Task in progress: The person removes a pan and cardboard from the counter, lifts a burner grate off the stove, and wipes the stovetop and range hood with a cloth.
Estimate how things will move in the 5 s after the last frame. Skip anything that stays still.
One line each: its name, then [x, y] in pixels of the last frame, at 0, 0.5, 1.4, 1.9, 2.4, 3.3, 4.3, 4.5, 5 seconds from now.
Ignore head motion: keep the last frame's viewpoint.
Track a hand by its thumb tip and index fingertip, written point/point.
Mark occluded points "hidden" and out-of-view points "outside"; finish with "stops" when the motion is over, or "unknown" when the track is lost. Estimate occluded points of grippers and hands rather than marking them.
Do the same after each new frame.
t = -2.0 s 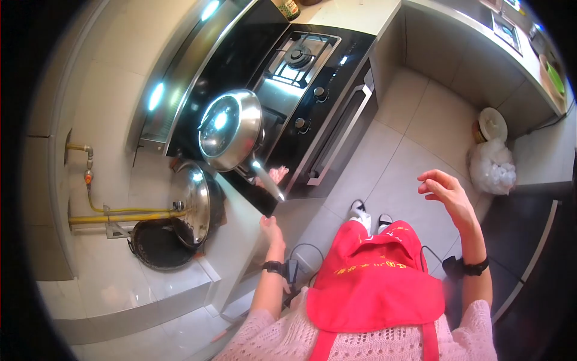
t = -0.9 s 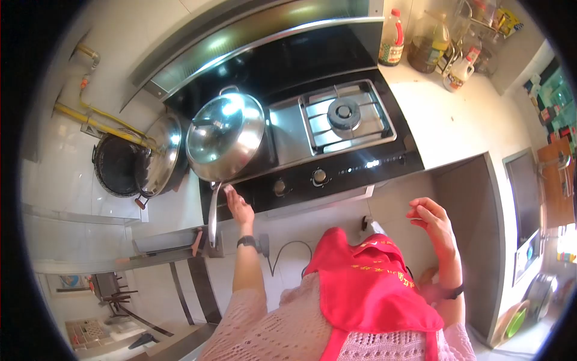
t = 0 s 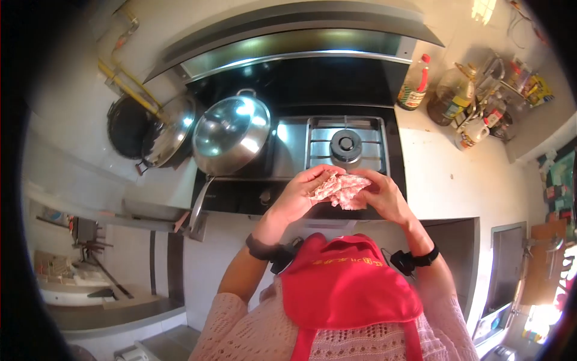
pink and white cloth: [341, 189] [475, 176] [283, 118] [289, 135] [290, 117] [280, 167] [290, 132] [293, 121] [290, 121]
left hand: [326, 172]/[341, 171] [278, 168]/[287, 170] [207, 194]/[197, 199] [210, 192]/[200, 196] stops
right hand: [357, 195]/[354, 174] [476, 167]/[475, 175] [284, 139]/[291, 133] [278, 152]/[282, 134] [280, 129]/[282, 114] [279, 171]/[287, 151] [281, 133]/[294, 119] [280, 129]/[289, 116] [282, 130]/[289, 114]

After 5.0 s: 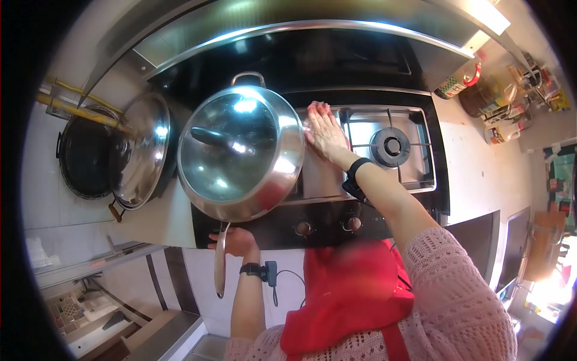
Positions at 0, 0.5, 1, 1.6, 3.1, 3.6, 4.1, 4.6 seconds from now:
pink and white cloth: [316, 116] [307, 117] [309, 179] [327, 189] [386, 212] [343, 213] [350, 233] [345, 220]
left hand: [223, 229]/[210, 235] [223, 230]/[209, 237] [227, 229]/[210, 235] [224, 226]/[210, 234] [210, 275]/[205, 269] [210, 273]/[213, 266] [222, 261]/[225, 255] [201, 261]/[206, 259]
right hand: [306, 130]/[314, 107] [298, 131]/[294, 113] [309, 195]/[299, 176] [333, 200]/[330, 196] [387, 204]/[390, 205] [335, 199]/[339, 194] [348, 217]/[352, 208] [353, 207]/[346, 191]

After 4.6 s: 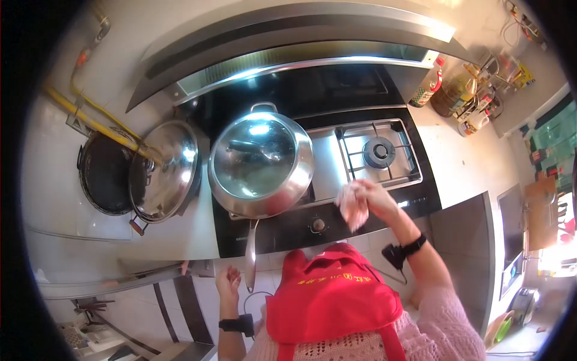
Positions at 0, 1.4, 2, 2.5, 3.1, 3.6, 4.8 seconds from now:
pink and white cloth: [352, 207] [340, 181] [308, 129] [336, 128] [317, 195] [355, 202] [308, 141]
left hand: [226, 268]/[230, 266] [242, 284]/[245, 284] [252, 299]/[252, 299] [250, 294]/[250, 293] [254, 291]/[254, 288] [243, 289]/[248, 287] [248, 307]/[249, 305]
right hand: [357, 195]/[349, 184] [347, 203]/[339, 189] [320, 141]/[305, 129] [330, 147]/[332, 138] [324, 203]/[316, 198] [353, 197]/[351, 193] [312, 147]/[304, 139]

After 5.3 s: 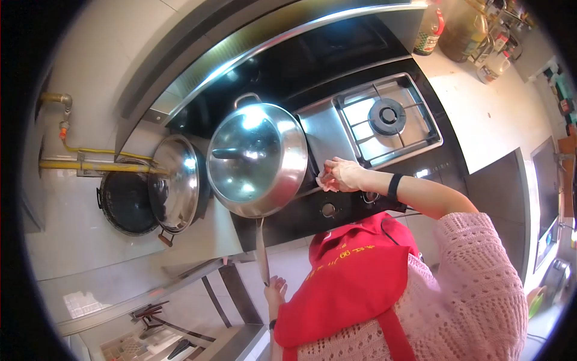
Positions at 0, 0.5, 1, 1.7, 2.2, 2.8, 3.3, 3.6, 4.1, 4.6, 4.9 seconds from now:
pink and white cloth: [326, 180] [332, 140] [300, 118] [324, 163] [337, 164] [341, 194] [374, 206] [393, 204] [408, 223] [426, 205] [457, 184]
left hand: [273, 278]/[276, 277] [269, 277]/[272, 277] [267, 298]/[269, 296] [271, 284]/[273, 282] [273, 288]/[274, 285] [272, 285]/[274, 284] [294, 275]/[296, 272] [303, 267]/[305, 264] [309, 264]/[311, 262] [322, 255]/[322, 255] [350, 243]/[342, 240]
right hand: [335, 187]/[329, 182] [331, 143]/[336, 143] [307, 127]/[298, 122] [324, 177]/[324, 173] [341, 182]/[342, 172] [338, 196]/[340, 195] [374, 203]/[373, 207] [395, 196]/[391, 201] [411, 217]/[406, 221] [427, 195]/[420, 202] [452, 164]/[457, 178]

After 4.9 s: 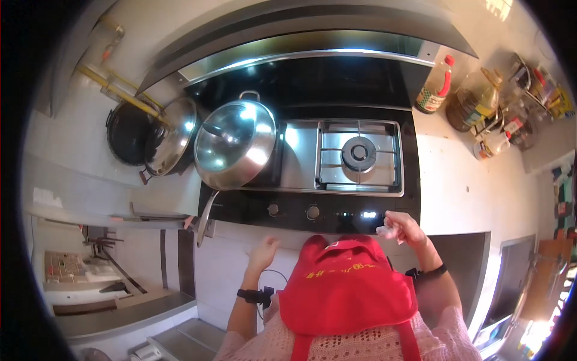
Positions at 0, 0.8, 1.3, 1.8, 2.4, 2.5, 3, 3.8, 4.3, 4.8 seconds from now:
pink and white cloth: [389, 232] [278, 102] [267, 96] [360, 105] [424, 123] [424, 125] [435, 136] [318, 287] [211, 208] [212, 177]
steel wok with glass lid and long handle: [235, 144] [238, 145] [249, 146] [309, 145] [369, 144] [366, 145] [361, 146] stops
black burner grate: hidden hidden hidden [247, 155] [247, 155] [247, 155] [247, 155] [249, 154] [230, 142] [175, 174]
left hand: [278, 244]/[274, 239] [193, 233]/[205, 236] [198, 223]/[198, 229] [220, 214]/[220, 219] [275, 199]/[271, 199] [275, 198]/[270, 199] [267, 193]/[270, 200] [244, 174]/[243, 180] [210, 154]/[214, 166] [148, 191]/[147, 199]
right hand: [391, 212]/[391, 227] [263, 92]/[266, 100] [254, 90]/[259, 96] [347, 86]/[349, 96] [417, 106]/[415, 115] [416, 107]/[418, 116] [435, 115]/[428, 124] [327, 281]/[341, 274] [213, 201]/[218, 199] [209, 175]/[215, 168]

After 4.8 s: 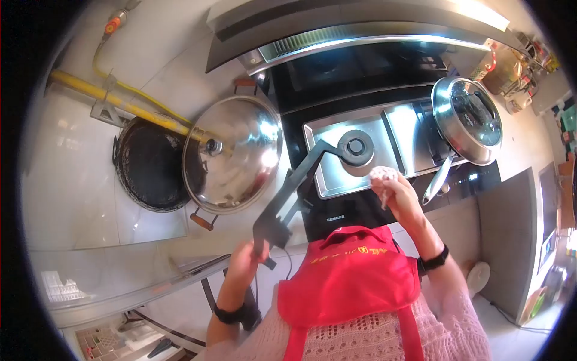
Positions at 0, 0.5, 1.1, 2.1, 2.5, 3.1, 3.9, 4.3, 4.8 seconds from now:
pink and white cloth: [383, 180] [354, 186] [322, 118] [328, 180] [312, 127] [310, 150] [346, 186] [372, 176] [341, 181]
black burner grate: [293, 197] [271, 210] [271, 204] [279, 206] [280, 206] [282, 209] [275, 206] stops
left hand: [256, 239]/[262, 251] [250, 256]/[254, 264] [245, 241]/[251, 256] [254, 246]/[260, 261] [255, 250]/[263, 263] [253, 247]/[263, 262] [247, 246]/[252, 257] [245, 244]/[251, 258] [246, 248]/[253, 259]
right hand: [383, 179]/[379, 168] [357, 187]/[350, 180] [322, 121]/[328, 114] [329, 183]/[330, 184] [312, 130]/[312, 121] [305, 154]/[307, 152] [349, 193]/[349, 194] [373, 180]/[375, 186] [344, 179]/[340, 173]

